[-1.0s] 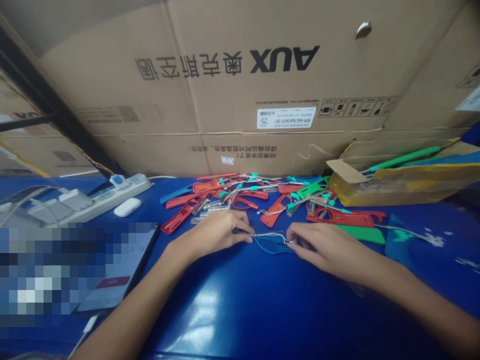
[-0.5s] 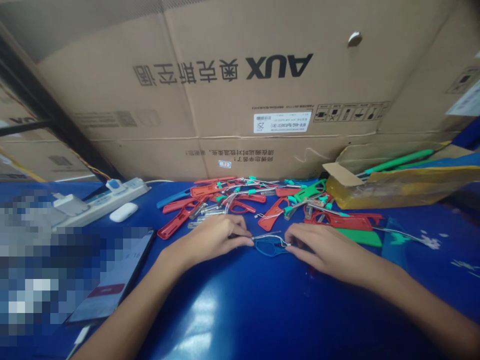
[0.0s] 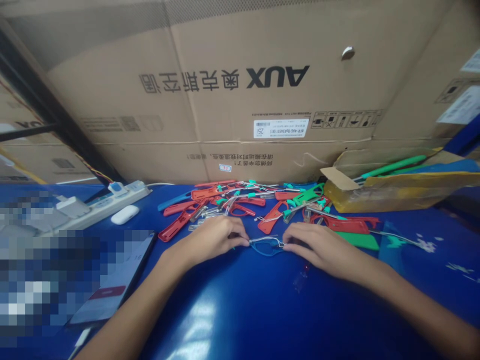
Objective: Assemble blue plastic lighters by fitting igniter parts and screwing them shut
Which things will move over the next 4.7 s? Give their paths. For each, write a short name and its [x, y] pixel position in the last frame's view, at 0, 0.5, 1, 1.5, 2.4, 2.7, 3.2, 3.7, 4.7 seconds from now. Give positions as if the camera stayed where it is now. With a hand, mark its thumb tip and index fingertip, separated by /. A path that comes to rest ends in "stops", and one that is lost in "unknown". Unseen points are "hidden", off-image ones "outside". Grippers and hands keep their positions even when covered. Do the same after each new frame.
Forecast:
right hand: [285, 246]/[287, 249] [283, 246]/[281, 250] [284, 244]/[282, 243] [288, 258]/[282, 240] [284, 244]/[279, 245] [290, 251]/[277, 247] [285, 246]/[280, 246] [278, 247]/[278, 247] [273, 239]/[271, 232]

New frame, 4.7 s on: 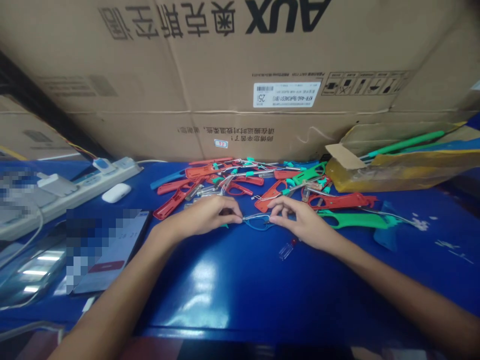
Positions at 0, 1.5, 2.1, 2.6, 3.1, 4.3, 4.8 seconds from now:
blue lighter shell with metal nozzle: [264, 220] [265, 219] [271, 222] [270, 225] [277, 222] [275, 230] [275, 230]
left hand: [242, 221]/[241, 223] [241, 220]/[240, 222] [244, 226]/[242, 225] [246, 221]/[244, 223] [250, 224]/[248, 221] [220, 180]/[223, 181] [210, 184]/[218, 181]
right hand: [269, 217]/[268, 211] [284, 228]/[273, 228] [284, 226]/[279, 218] [283, 230]/[277, 223] [300, 189]/[294, 183] [307, 186]/[299, 180] [308, 188]/[295, 182]

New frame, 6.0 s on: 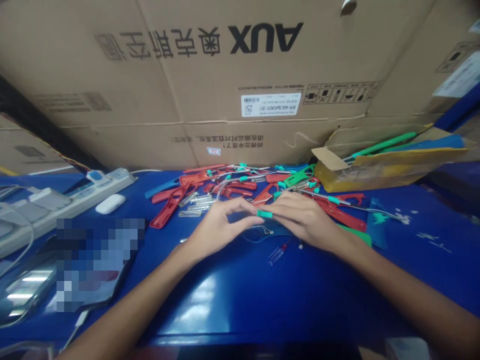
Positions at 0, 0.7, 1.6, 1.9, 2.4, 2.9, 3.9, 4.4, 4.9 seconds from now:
small green trigger piece: [265, 214] [262, 227] [257, 232] [254, 232] [256, 232] [259, 230] [261, 227] stops
left hand: [262, 221]/[260, 217] [259, 226]/[258, 224] [252, 231]/[247, 232] [249, 230]/[244, 231] [252, 230]/[246, 231] [255, 227]/[250, 228] [253, 222]/[249, 222] stops
right hand: [273, 217]/[256, 210] [268, 224]/[272, 225] [273, 244]/[279, 236] [273, 238]/[278, 235] [272, 238]/[279, 235] [272, 237]/[280, 236] [270, 233]/[280, 231] [270, 230]/[280, 230] [269, 228]/[270, 227]

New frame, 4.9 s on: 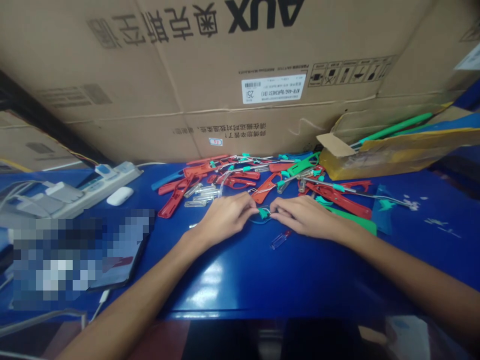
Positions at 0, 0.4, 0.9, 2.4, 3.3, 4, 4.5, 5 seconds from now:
left hand: [256, 211]/[252, 211] [257, 213]/[252, 212] [257, 211]/[253, 211] [244, 211]/[245, 215] [242, 207]/[240, 212] [240, 209]/[245, 211] [241, 208]/[246, 209] [244, 208]/[249, 209]
right hand: [272, 217]/[273, 216] [272, 216]/[272, 217] [275, 217]/[258, 211] [272, 227]/[268, 222] [271, 220]/[261, 213] [273, 218]/[263, 210] stops

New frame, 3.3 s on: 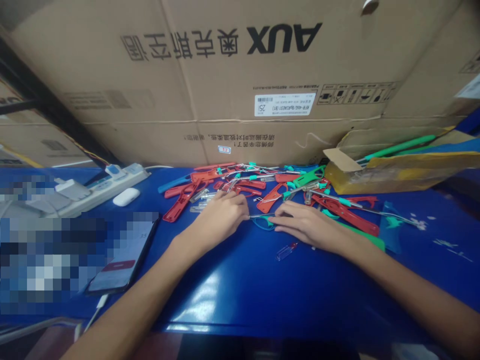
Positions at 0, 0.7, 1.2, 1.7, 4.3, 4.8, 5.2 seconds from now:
blue lighter shell with metal nozzle: [266, 221] [269, 220] [268, 220] [270, 220] [284, 227] stops
igniter rod with green connector and wires: [392, 221] [392, 221] [392, 221] [392, 221] [388, 221] [369, 218] [369, 218]
left hand: [248, 214]/[246, 220] [247, 217]/[251, 219] [247, 215]/[251, 217] [251, 216]/[255, 217] [222, 195]/[220, 192] stops
right hand: [278, 229]/[267, 222] [280, 228]/[269, 219] [281, 227]/[270, 219] [281, 225]/[269, 219] [389, 215]/[412, 225] unknown

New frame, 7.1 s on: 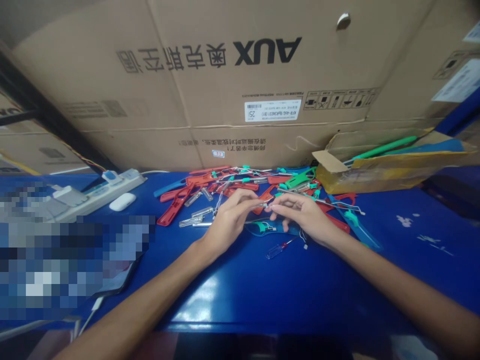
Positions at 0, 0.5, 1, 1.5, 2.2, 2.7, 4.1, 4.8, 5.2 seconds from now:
clear lighter gas tank: [262, 205] [263, 211] [264, 212] [264, 215] [271, 211] [265, 209] [264, 216] stops
left hand: [253, 206]/[266, 205] [258, 213]/[268, 208] [257, 215]/[268, 211] [253, 216]/[271, 210] [265, 221]/[274, 211] [259, 214]/[268, 204] [261, 218]/[273, 209] stops
right hand: [270, 208]/[271, 209] [272, 208]/[270, 210] [271, 213]/[270, 217] [270, 216]/[270, 221] [257, 245]/[258, 253] [273, 205]/[272, 208] [269, 214]/[271, 222] [270, 213]/[272, 220] [271, 213]/[272, 218]

